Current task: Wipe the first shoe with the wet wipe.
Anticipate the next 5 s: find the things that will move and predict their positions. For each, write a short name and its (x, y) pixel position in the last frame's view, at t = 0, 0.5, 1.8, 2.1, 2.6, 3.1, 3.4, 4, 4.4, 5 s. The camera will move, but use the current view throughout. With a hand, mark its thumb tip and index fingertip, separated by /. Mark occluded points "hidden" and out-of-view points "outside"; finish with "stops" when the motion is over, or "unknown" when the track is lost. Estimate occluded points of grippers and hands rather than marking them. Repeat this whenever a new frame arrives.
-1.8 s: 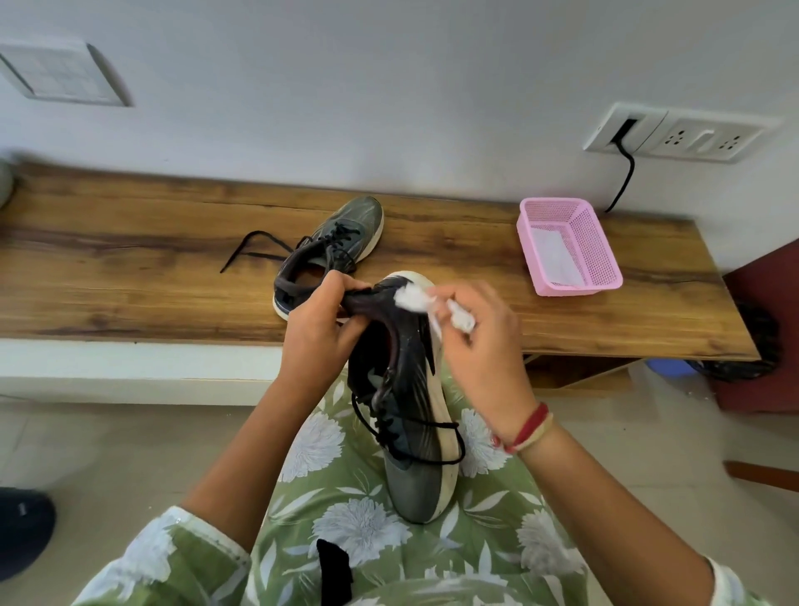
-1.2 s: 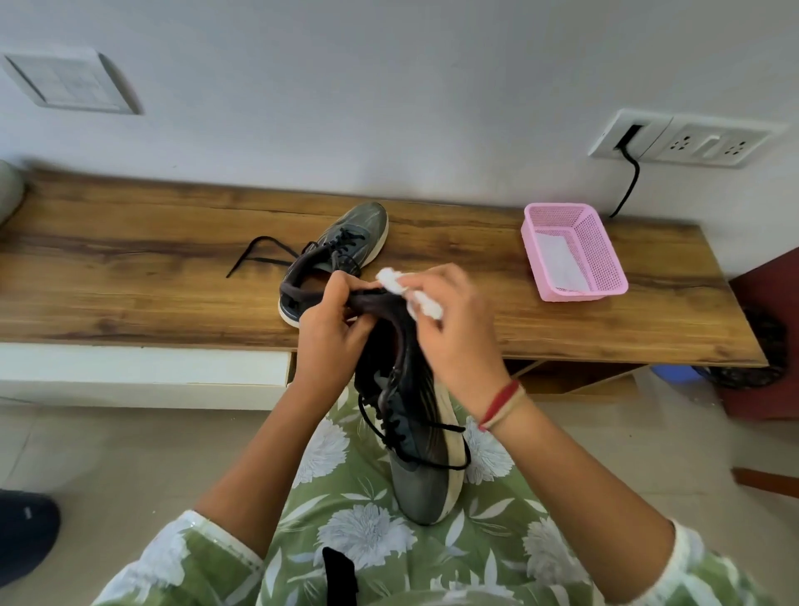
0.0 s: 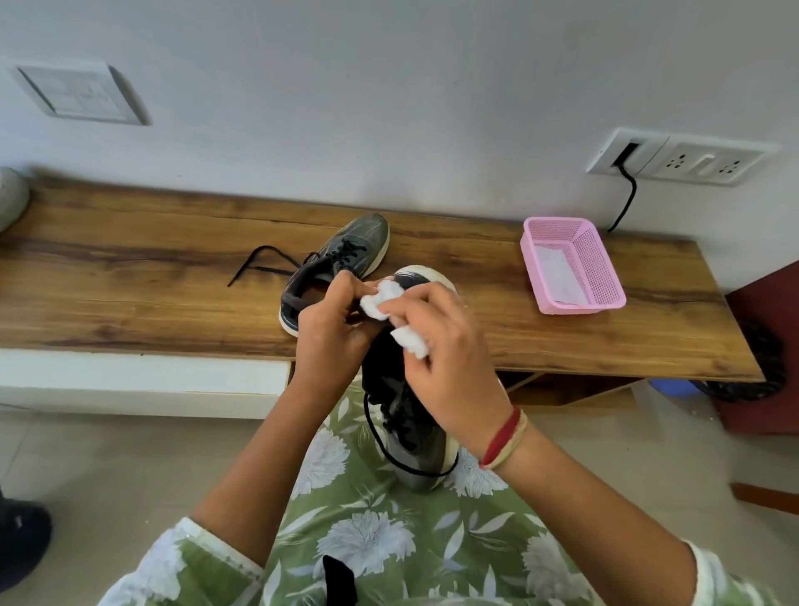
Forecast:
dark grey sneaker with white sole: (399, 387) (411, 363) (403, 361) (408, 363) (404, 362) (407, 370) (384, 369) (379, 373) (373, 360) (408, 347)
white wet wipe: (390, 309) (461, 268) (449, 252) (416, 274) (427, 216) (392, 262) (429, 352) (408, 343) (422, 343) (396, 273)
left hand: (390, 311)/(373, 303) (386, 304)/(372, 289) (362, 295)/(352, 289) (377, 294)/(364, 287) (358, 294)/(349, 289) (348, 295)/(342, 288) (301, 321)/(290, 317) (297, 350)/(286, 349) (308, 341)/(295, 341) (359, 310)/(359, 306)
right hand: (416, 337)/(387, 306) (471, 266)/(460, 246) (458, 275)/(438, 236) (446, 302)/(410, 270) (443, 237)/(420, 209) (419, 284)/(386, 261) (438, 371)/(410, 352) (415, 348)/(393, 343) (422, 339)/(408, 327) (439, 291)/(390, 265)

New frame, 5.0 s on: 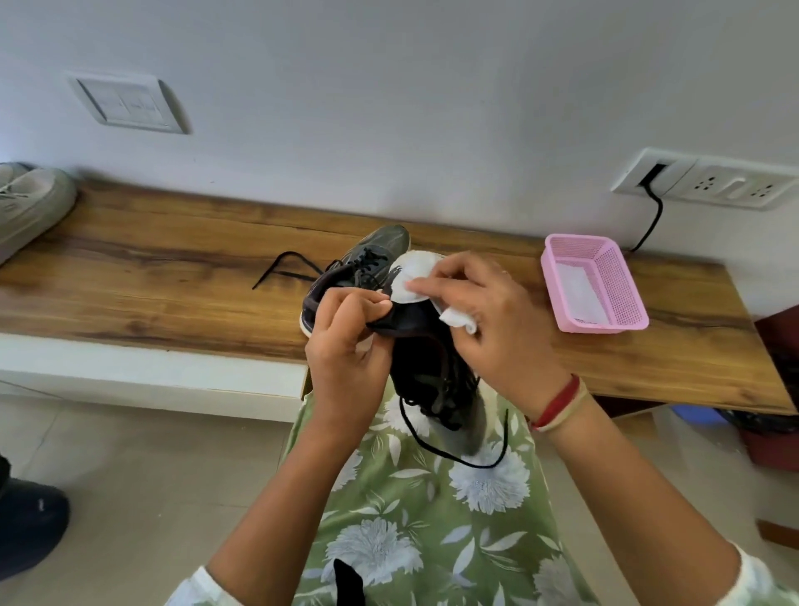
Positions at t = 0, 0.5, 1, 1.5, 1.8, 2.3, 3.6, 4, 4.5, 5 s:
dark grey sneaker with white sole: (427, 356) (413, 353) (411, 343) (451, 358) (455, 372) (448, 369) (494, 361) (484, 361) (500, 379) (403, 347)
white wet wipe: (419, 284) (434, 295) (445, 296) (513, 271) (470, 309) (441, 296) (478, 321) (534, 338) (499, 332) (480, 243)
left hand: (381, 318)/(382, 314) (378, 320)/(384, 312) (373, 317)/(382, 305) (422, 340)/(424, 359) (432, 339)/(439, 353) (419, 332)/(430, 338) (504, 368)/(511, 379) (503, 357)/(512, 369) (488, 348)/(493, 359) (364, 318)/(366, 306)
right hand: (460, 303)/(413, 276) (446, 323)/(424, 292) (460, 303)/(448, 284) (515, 265)/(512, 248) (506, 331)/(469, 310) (477, 317)/(443, 296) (477, 319)/(465, 328) (544, 340)/(516, 345) (516, 335)/(479, 326) (480, 240)/(477, 232)

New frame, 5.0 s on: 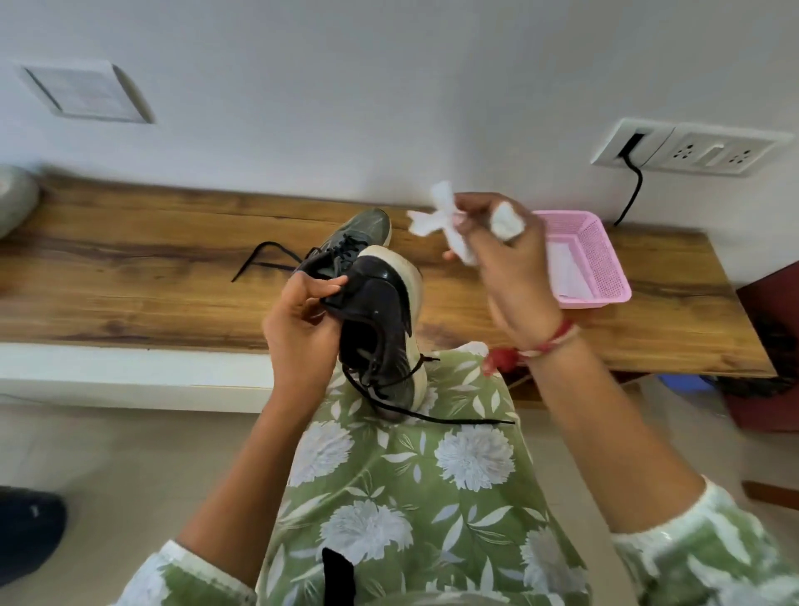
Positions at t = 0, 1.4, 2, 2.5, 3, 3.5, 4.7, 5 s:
dark grey sneaker with white sole: (381, 331) (326, 341) (322, 338) (333, 346) (336, 322) (334, 322) (336, 347) (339, 348)
white wet wipe: (452, 221) (324, 299) (320, 305) (328, 303) (338, 350) (336, 350) (433, 315) (400, 312)
left hand: (340, 305)/(339, 292) (279, 326)/(279, 301) (286, 328)/(296, 305) (291, 330)/(300, 306) (285, 334)/(296, 305) (286, 332)/(291, 308) (254, 359)/(247, 342) (270, 347)/(255, 330)
right hand: (452, 218)/(447, 210) (339, 314)/(319, 294) (326, 317)/(325, 312) (327, 304)/(327, 291) (354, 357)/(349, 359) (364, 373)/(334, 344) (447, 324)/(449, 309) (406, 313)/(392, 302)

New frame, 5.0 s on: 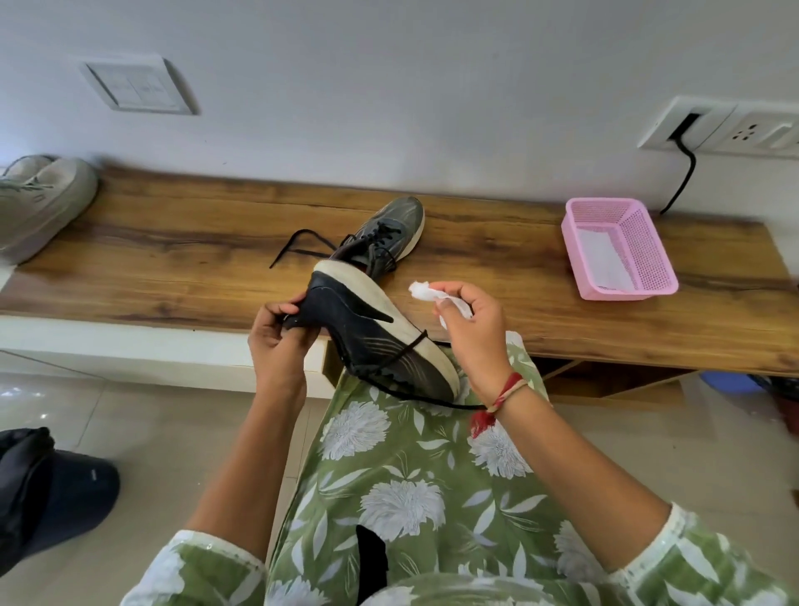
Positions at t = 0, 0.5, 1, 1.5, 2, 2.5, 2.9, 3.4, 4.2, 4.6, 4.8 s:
dark grey sneaker with white sole: (375, 332) (396, 330) (425, 330) (421, 334) (415, 335) (400, 341) (404, 331) (402, 338) (398, 340) stops
white wet wipe: (437, 297) (413, 260) (454, 236) (440, 267) (395, 252) (414, 296) (432, 328) (401, 252) (386, 260) (409, 328) (424, 338)
left hand: (310, 330)/(296, 312) (358, 307)/(353, 299) (426, 292)/(393, 271) (420, 279)/(392, 260) (404, 284)/(380, 266) (389, 302)/(352, 272) (377, 325)/(363, 268) (384, 314)/(374, 259) (367, 320)/(367, 296) (368, 322)/(363, 296) (368, 325)/(365, 308)
right hand: (442, 299)/(429, 287) (432, 278)/(416, 258) (468, 238)/(452, 215) (466, 303)/(437, 280) (426, 277)/(397, 260) (434, 329)/(409, 302) (447, 345)/(427, 327) (419, 306)/(394, 267) (404, 283)/(389, 260) (433, 355)/(412, 343) (444, 344)/(426, 341)

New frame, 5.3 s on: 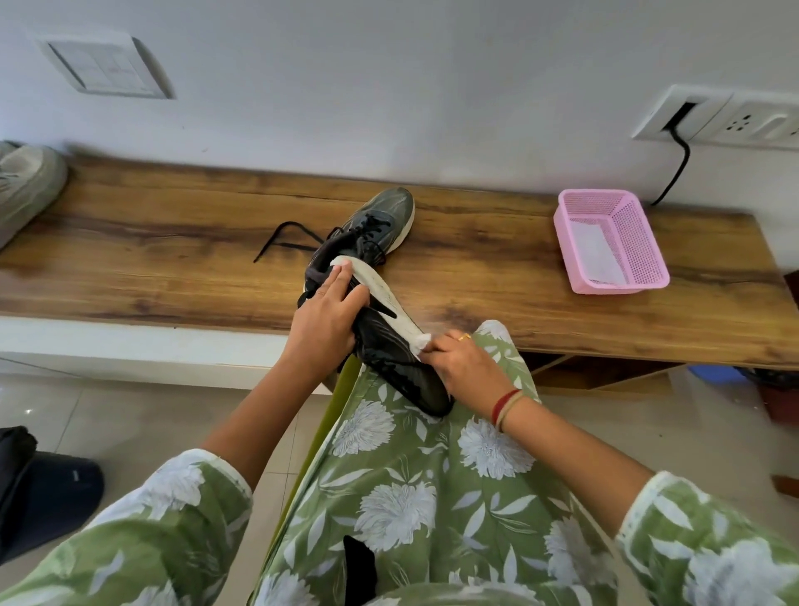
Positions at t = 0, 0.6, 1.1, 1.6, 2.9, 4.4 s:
dark grey sneaker with white sole: (385, 337) (386, 341) (386, 341) (390, 338) (398, 331) (427, 347)
white wet wipe: (421, 344) (404, 319) (400, 301) (439, 368) (451, 350) (434, 308)
left hand: (357, 322)/(356, 307) (374, 336)/(390, 319) (375, 335)/(386, 321) (373, 337)/(383, 324) (375, 323)/(395, 306) (393, 372)/(419, 326)
right hand: (440, 366)/(424, 361) (412, 343)/(403, 329) (411, 316)/(397, 303) (452, 372)/(431, 360) (463, 359)/(446, 345) (459, 300)/(427, 299)

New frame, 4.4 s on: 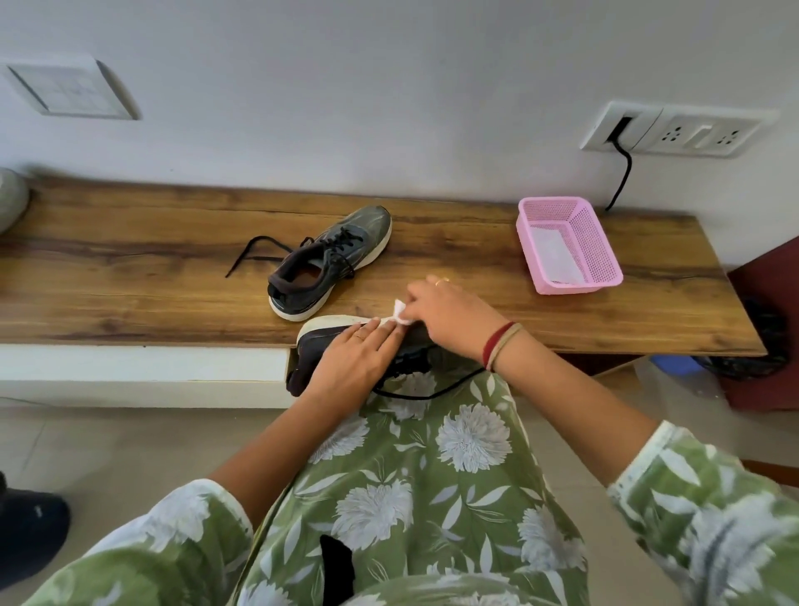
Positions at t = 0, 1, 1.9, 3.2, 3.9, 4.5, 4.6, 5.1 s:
dark grey sneaker with white sole: (397, 350) (407, 339) (409, 337) (406, 341) (394, 262) (419, 271) (423, 279) (455, 314)
white wet wipe: (401, 311) (452, 282) (473, 305) (410, 308) (575, 254) (528, 166) (498, 155) (486, 252)
left hand: (365, 377)/(389, 330) (366, 360)/(390, 317) (389, 333)/(413, 294) (381, 341)/(408, 304) (344, 271)/(371, 239) (370, 324)/(381, 261) (371, 331)/(381, 263) (397, 345)/(422, 285)
right hand: (424, 302)/(394, 303) (476, 286)/(448, 278) (495, 307)/(473, 305) (425, 297)/(397, 301) (579, 257)/(568, 231) (516, 154)/(509, 131) (488, 153)/(480, 131) (505, 242)/(482, 248)

